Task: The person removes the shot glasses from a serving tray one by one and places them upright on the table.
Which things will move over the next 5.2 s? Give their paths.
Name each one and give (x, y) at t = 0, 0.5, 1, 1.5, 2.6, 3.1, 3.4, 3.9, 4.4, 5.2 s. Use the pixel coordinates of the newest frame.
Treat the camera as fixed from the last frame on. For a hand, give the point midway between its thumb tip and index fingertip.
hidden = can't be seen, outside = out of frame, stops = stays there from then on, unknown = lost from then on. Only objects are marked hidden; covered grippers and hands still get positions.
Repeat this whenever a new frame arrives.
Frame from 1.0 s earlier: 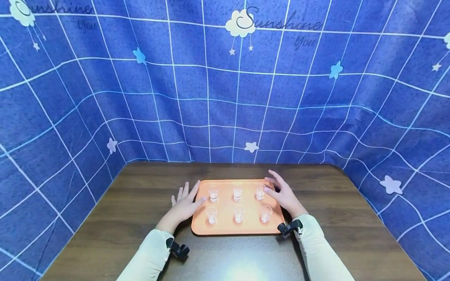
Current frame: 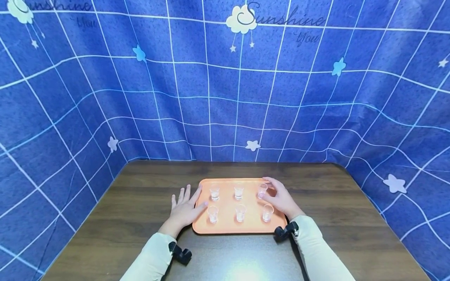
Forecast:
clear shot glass: (262, 190) (262, 190) (261, 190) (262, 190) (274, 188) (283, 185) (289, 186) (302, 189) (312, 188) (317, 188)
right hand: (256, 187) (255, 191) (255, 190) (256, 189) (267, 185) (278, 184) (285, 184) (297, 185) (307, 186) (311, 182)

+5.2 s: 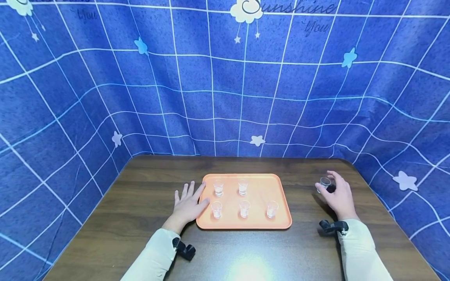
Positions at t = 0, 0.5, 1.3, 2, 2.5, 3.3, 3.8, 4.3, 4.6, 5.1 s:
clear shot glass: (271, 209) (271, 209) (271, 209) (271, 209) (272, 208) (276, 203) (283, 189) (286, 184) (289, 181) (290, 181)
right hand: (317, 178) (298, 181) (275, 194) (267, 204) (264, 208) (269, 201) (277, 187) (282, 181) stops

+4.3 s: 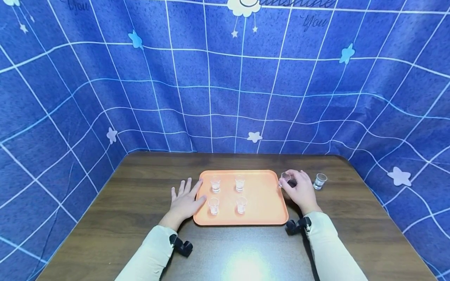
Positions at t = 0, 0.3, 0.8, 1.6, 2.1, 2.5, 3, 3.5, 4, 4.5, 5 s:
right hand: (279, 177) (281, 175) (282, 175) (282, 172) (270, 169) (256, 170) (243, 171) (236, 177) (233, 181) stops

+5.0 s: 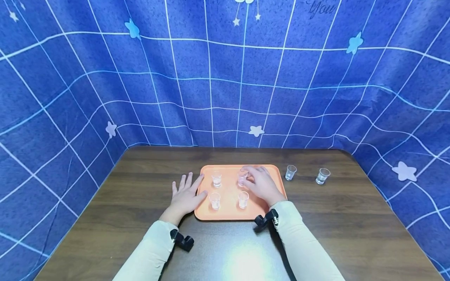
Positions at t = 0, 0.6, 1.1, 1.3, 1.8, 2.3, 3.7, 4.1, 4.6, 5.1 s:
clear shot glass: (242, 178) (251, 179) (266, 180) (271, 182) (285, 185) (297, 190) (323, 192) (326, 193) (328, 194) (329, 194)
right hand: (235, 176) (244, 177) (258, 179) (265, 181) (278, 184) (292, 187) (318, 190) (321, 191) (323, 192) (324, 192)

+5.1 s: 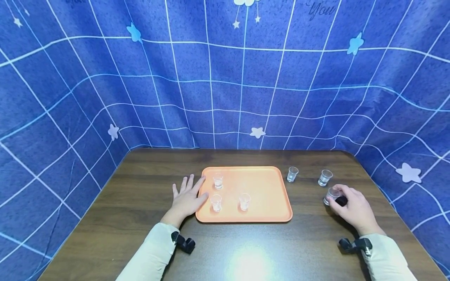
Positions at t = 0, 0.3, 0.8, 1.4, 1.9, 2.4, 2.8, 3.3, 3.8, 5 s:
clear shot glass: (244, 202) (244, 202) (244, 202) (244, 202) (244, 202) (244, 202) (245, 201) (245, 201) (245, 201) (277, 187)
right hand: (327, 194) (326, 191) (306, 181) (274, 181) (254, 186) (244, 192) (237, 197) (237, 199) (238, 200) (270, 186)

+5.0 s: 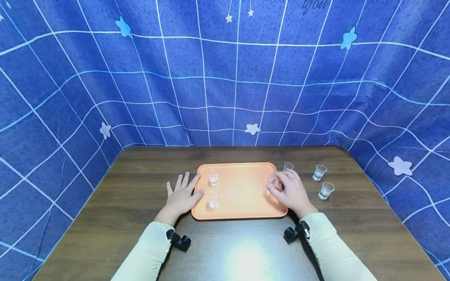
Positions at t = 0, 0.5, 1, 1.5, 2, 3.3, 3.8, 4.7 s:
clear shot glass: (272, 183) (283, 182) (288, 184) (292, 185) stops
right hand: (265, 182) (276, 181) (282, 180) (285, 182) (285, 185) (252, 172) (223, 173) (207, 175)

